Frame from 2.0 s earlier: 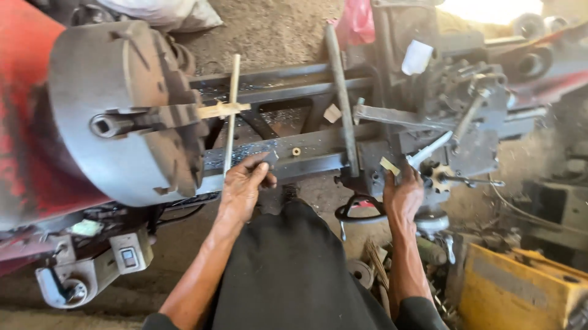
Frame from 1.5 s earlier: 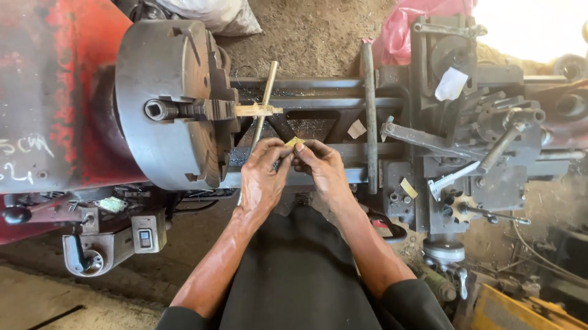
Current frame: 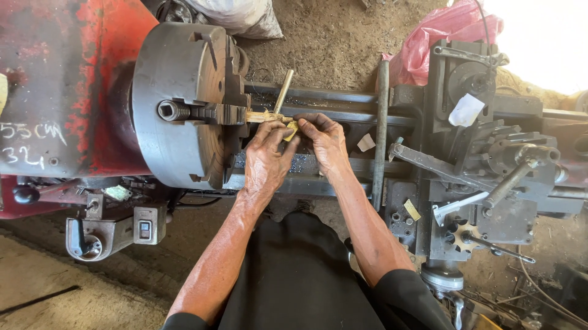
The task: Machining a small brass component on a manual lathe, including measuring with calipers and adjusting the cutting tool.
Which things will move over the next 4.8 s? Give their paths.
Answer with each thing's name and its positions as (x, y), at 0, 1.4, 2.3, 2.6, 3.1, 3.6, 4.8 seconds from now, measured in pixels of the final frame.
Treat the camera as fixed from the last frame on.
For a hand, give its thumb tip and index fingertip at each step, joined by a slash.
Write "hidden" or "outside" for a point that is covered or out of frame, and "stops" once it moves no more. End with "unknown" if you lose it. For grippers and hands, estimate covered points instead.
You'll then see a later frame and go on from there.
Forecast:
yellow sandpaper strip: (291, 130) (284, 121) (285, 119) (287, 119) (288, 129) (286, 129) (283, 119)
large steel lathe chuck: (187, 106) (187, 106) (187, 106) (187, 106) (187, 106) (185, 94) (191, 94)
left hand: (297, 134)/(293, 131) (289, 124)/(297, 134) (289, 124)/(296, 135) (287, 124)/(294, 135) (278, 126)/(288, 140) (168, 118)/(163, 109) (182, 105)/(137, 87)
right hand: (297, 120)/(296, 118) (289, 121)/(286, 118) (291, 118)/(288, 115) (291, 119)/(288, 115) (285, 129)/(285, 117) (281, 132)/(285, 119) (284, 115)/(290, 116)

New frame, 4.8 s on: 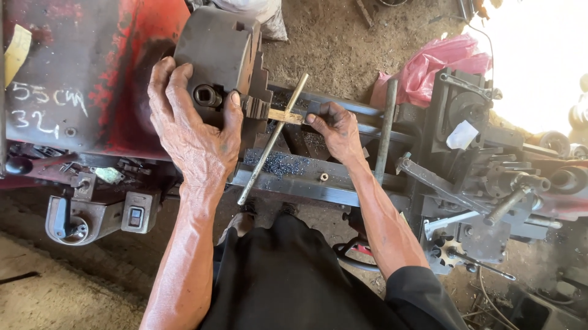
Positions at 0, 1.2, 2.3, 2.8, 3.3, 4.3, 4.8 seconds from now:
large steel lathe chuck: (221, 82) (215, 85) (214, 94) (214, 94) (214, 94) (214, 94) (219, 104)
left hand: (233, 92)/(191, 67) (252, 123)/(234, 104) (294, 128)/(293, 129) (299, 135)/(303, 125) (307, 117)/(303, 126) (320, 87)/(312, 99) (255, 43)/(187, 1)

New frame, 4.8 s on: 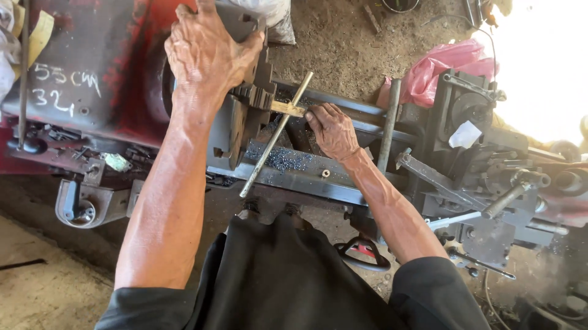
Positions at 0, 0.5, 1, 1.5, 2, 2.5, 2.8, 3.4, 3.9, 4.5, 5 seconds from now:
small brass bushing: (325, 172) (325, 172) (325, 172) (325, 172) (327, 173) (328, 155) (348, 145) (347, 143) (320, 121) stops
left hand: (259, 34)/outside (251, 45)/(177, 0) (264, 133)/(261, 111) (297, 138)/(312, 117) (303, 116)/(306, 117) (307, 96)/(305, 99) (316, 119)/(309, 109) (317, 119)/(313, 111) (315, 118)/(311, 109) (308, 115)/(307, 105) (307, 115)/(307, 108)
right hand: (309, 115)/(309, 114) (308, 107)/(308, 124) (308, 109)/(312, 118) (311, 108)/(313, 115) (327, 176)/(335, 174) (329, 159)/(329, 152) (351, 154)/(352, 141) (349, 151)/(350, 137) (319, 127)/(323, 115) stops

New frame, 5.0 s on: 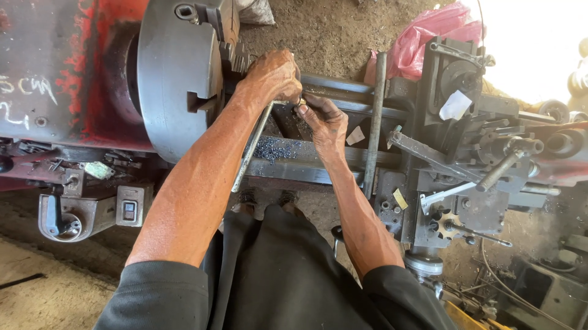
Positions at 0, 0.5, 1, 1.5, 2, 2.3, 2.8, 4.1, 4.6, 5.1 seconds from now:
blue-grey switch lever: (53, 215) (53, 215) (53, 215) (53, 215) (53, 215) (53, 215) (53, 215) (53, 215) (44, 212) (32, 226)
left hand: (290, 99)/(290, 91) (290, 99)/(290, 90) (289, 99)/(291, 92) (296, 102)/(290, 91) (291, 102)/(294, 97) (294, 102)/(288, 90) (293, 101)/(288, 90) (197, 181)/(165, 164) (49, 201)/(28, 208) (145, 222)/(134, 208)
right hand: (301, 109)/(305, 97) (301, 109)/(305, 96) (302, 108)/(303, 96) (300, 106)/(300, 98) (302, 104)/(300, 104) (301, 103)/(303, 112) (300, 87)/(300, 115) (291, 84)/(292, 91) (290, 89)/(299, 113) (295, 91)/(302, 95)

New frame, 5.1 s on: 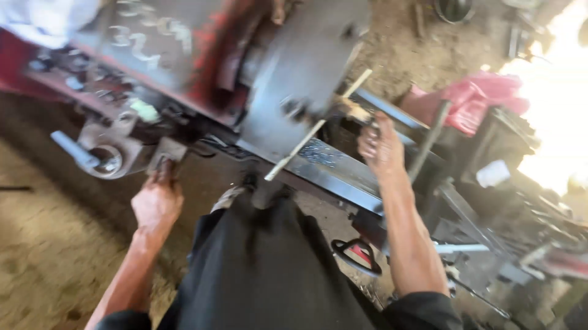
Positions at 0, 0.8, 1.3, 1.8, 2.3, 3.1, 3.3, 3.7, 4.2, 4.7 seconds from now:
left hand: (177, 182)/(170, 164) (142, 190)/(129, 196) (151, 198)/(137, 197) (161, 199)/(142, 199) (161, 206)/(147, 204) (186, 226)/(176, 223) (185, 229)/(174, 224) (194, 222)/(180, 217) (196, 221)/(183, 214) (295, 202)/(291, 192)
right hand: (376, 112)/(379, 117) (374, 113)/(375, 136) (376, 112)/(372, 133) (371, 114)/(365, 128) (373, 115)/(364, 131) (370, 109)/(365, 114) (370, 123)/(364, 112) (364, 116)/(363, 122) (388, 130)/(381, 137) (392, 163)/(394, 145)

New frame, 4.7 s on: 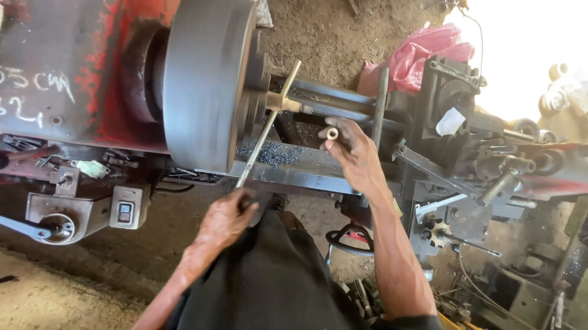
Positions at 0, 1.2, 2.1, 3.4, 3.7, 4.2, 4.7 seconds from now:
small brass bushing: (332, 134) (338, 129) (321, 109) hidden hidden hidden hidden
left hand: (258, 205)/(254, 198) (299, 113)/(298, 114) (298, 108)/(298, 109) (272, 206)/(269, 209) (244, 215)/(242, 217) (206, 231)/(208, 223) (176, 245)/(177, 235)
right hand: (327, 140)/(327, 122) (327, 133)/(333, 124) (315, 118)/(318, 104) (303, 116)/(309, 114) (309, 119)/(311, 120) (302, 108)/(311, 120) (306, 111)/(309, 119)

